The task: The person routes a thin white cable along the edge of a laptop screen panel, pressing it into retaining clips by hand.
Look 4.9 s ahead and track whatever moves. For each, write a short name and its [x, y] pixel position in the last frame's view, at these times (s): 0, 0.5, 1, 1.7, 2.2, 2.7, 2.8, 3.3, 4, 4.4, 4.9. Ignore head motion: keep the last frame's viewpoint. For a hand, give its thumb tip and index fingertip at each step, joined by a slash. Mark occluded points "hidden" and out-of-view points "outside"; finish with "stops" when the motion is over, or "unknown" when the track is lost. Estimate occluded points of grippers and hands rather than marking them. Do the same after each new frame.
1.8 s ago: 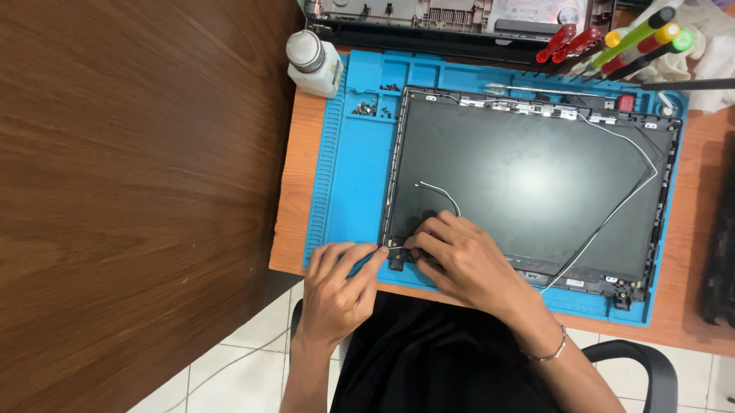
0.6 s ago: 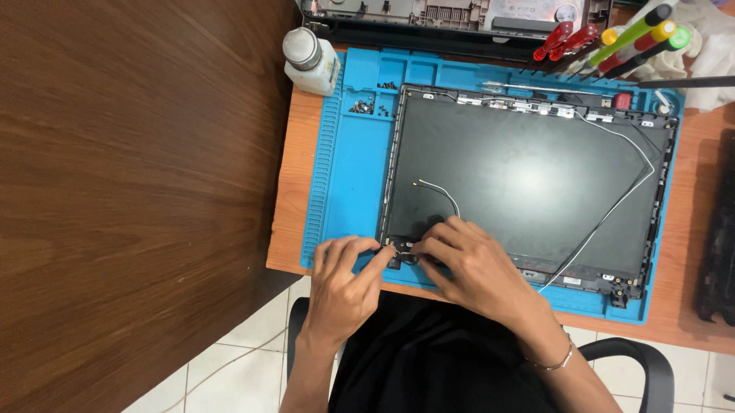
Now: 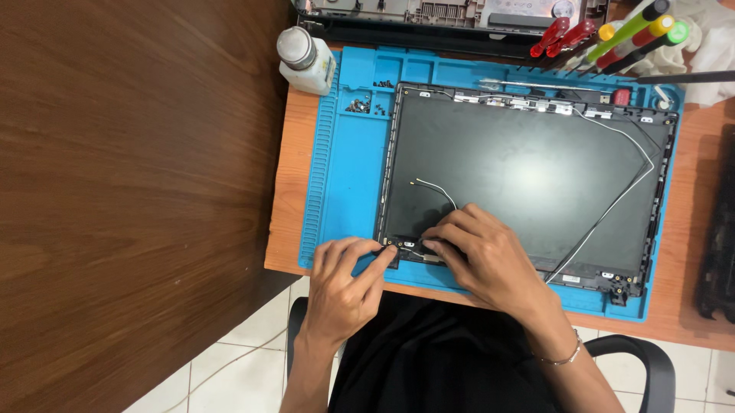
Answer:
left hand: [378, 268]/[392, 249] [380, 270]/[393, 249] [381, 273]/[393, 253] [385, 272]/[394, 249] [385, 271]/[393, 249] [394, 265]/[390, 250] [391, 261]/[388, 249] [392, 255]/[390, 244] [377, 254]/[398, 247] [389, 249]/[395, 242] [377, 253]/[395, 250]
right hand: [430, 245]/[430, 237] [426, 276]/[426, 264] [423, 285]/[421, 266] [419, 281]/[412, 253] [427, 282]/[414, 250] [427, 290]/[413, 256] [428, 290]/[411, 253] [429, 289]/[412, 254] stops

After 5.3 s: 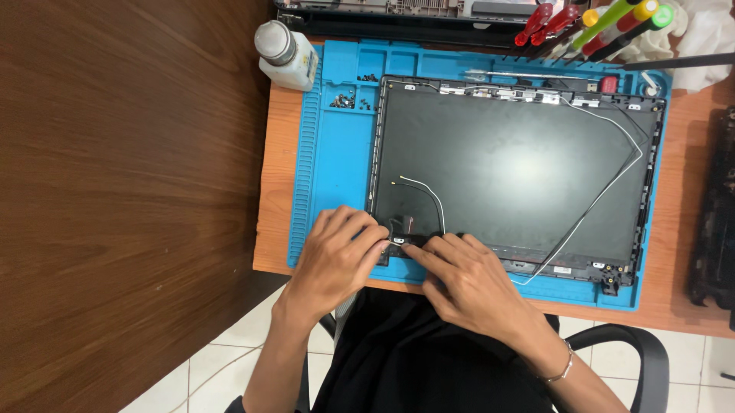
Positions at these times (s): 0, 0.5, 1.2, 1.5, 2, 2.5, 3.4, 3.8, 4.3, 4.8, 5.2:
short thin black cable: [397, 244] [398, 247] [396, 245] [396, 243] [393, 252] [394, 255] [395, 278] [404, 274] [404, 259] stops
left hand: [385, 245]/[383, 238] [390, 247]/[393, 237] [375, 247]/[388, 241] [374, 251]/[388, 244] [382, 257]/[379, 252] [374, 269]/[382, 257] [376, 283]/[385, 265] [386, 287]/[390, 268] [362, 230]/[361, 209] [377, 187]/[362, 160] [379, 177]/[367, 153]
right hand: [427, 283]/[410, 247] [430, 282]/[407, 250] [423, 279]/[400, 248] [426, 283]/[400, 248] [425, 282]/[403, 260] [407, 265]/[404, 236] [416, 299]/[412, 289] [422, 289]/[421, 273] [475, 261]/[479, 235] [594, 223]/[646, 188] [627, 218]/[676, 185]

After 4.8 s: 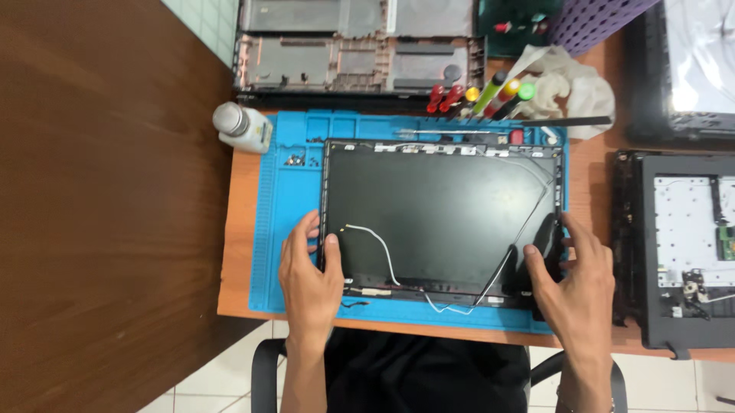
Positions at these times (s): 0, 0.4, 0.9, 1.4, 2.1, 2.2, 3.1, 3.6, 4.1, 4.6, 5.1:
short thin black cable: [355, 304] [355, 304] [355, 304] [355, 304] [341, 300] [341, 300] [346, 295] [346, 295] [349, 296] [358, 289] hidden
left hand: [329, 236]/[315, 213] [331, 227]/[319, 206] [320, 226]/[320, 211] [319, 255]/[324, 243] [324, 299]/[333, 293] [323, 300]/[335, 293] [320, 302]/[335, 295] [316, 301]/[333, 293] [320, 298]/[335, 296] [328, 262]/[341, 256] [397, 230]/[402, 222]
right hand: [526, 250]/[565, 215] [551, 243]/[588, 211] [557, 239]/[587, 212] [379, 300]/[374, 271] [353, 313]/[352, 301] [352, 313]/[354, 301] [356, 305]/[358, 294] [360, 304]/[363, 296] [362, 308]/[362, 295] [409, 289]/[408, 270] [521, 214]/[533, 190]

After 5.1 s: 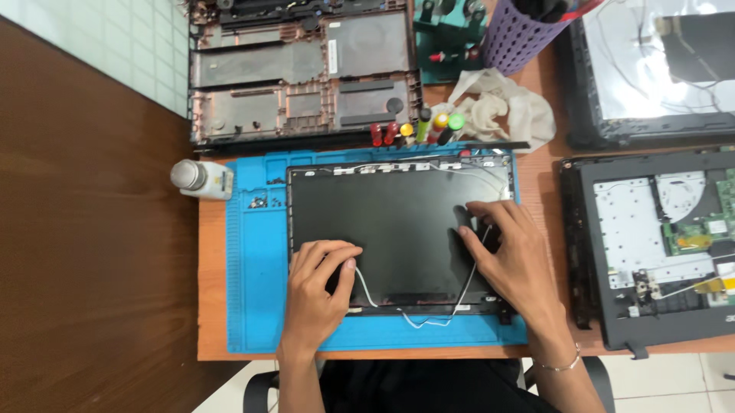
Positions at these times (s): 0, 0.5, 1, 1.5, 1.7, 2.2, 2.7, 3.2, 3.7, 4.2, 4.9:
left hand: [351, 260]/[356, 252] [374, 192]/[372, 177] [372, 180]/[370, 157] [377, 183]/[375, 163] [377, 184]/[377, 164] [394, 190]/[395, 170] [390, 189]/[395, 171] [396, 192]/[401, 175] [407, 199]/[405, 174] [415, 207]/[414, 175] [426, 209]/[421, 175]
right hand: [462, 230]/[470, 206] [474, 186]/[479, 165] [469, 179]/[477, 172] [461, 189]/[478, 175] [459, 188]/[471, 175] [452, 185]/[459, 179] stops

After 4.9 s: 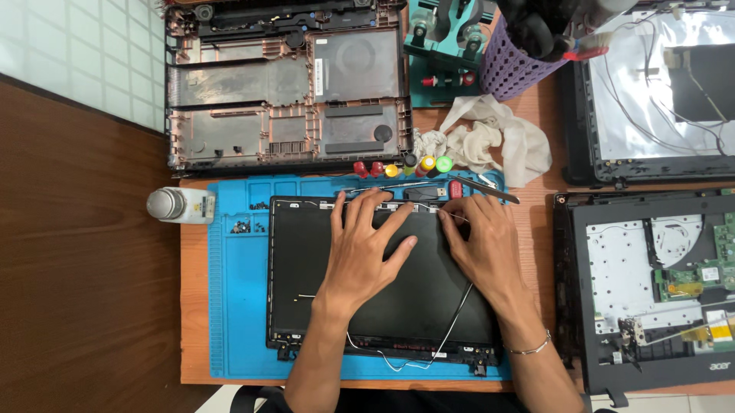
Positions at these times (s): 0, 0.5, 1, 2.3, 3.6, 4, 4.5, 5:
thin white cable: [464, 299] [466, 300] [466, 302] [483, 287] [484, 297] stops
left hand: [413, 243]/[410, 207] [406, 233]/[403, 204] [417, 235]/[420, 206] [413, 231]/[418, 204] [402, 227]/[406, 202] [400, 226]/[406, 209] [406, 229]/[412, 208] [407, 228]/[412, 205]
right hand: [441, 216]/[448, 213] [448, 216]/[452, 213] [454, 214]/[458, 210] [503, 214]/[505, 205] [464, 219]/[468, 212] stops

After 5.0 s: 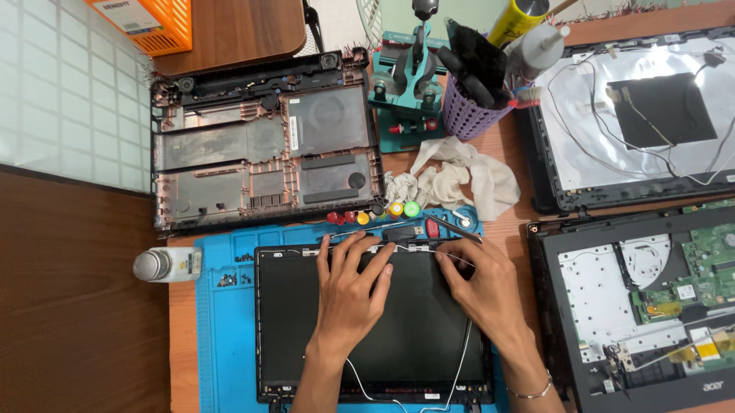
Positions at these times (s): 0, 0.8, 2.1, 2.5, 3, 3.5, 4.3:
left hand: [388, 268]/[391, 246] [390, 270]/[395, 247] [402, 277]/[402, 249] [405, 278]/[403, 248] [415, 284]/[413, 249] [429, 289]/[425, 248] [436, 294]/[432, 251]
right hand: [439, 256]/[444, 248] [441, 252]/[446, 245] [435, 265]/[436, 260] [443, 257]/[445, 249] [450, 250]/[452, 242] [454, 260]/[457, 250] [470, 249]/[474, 242]

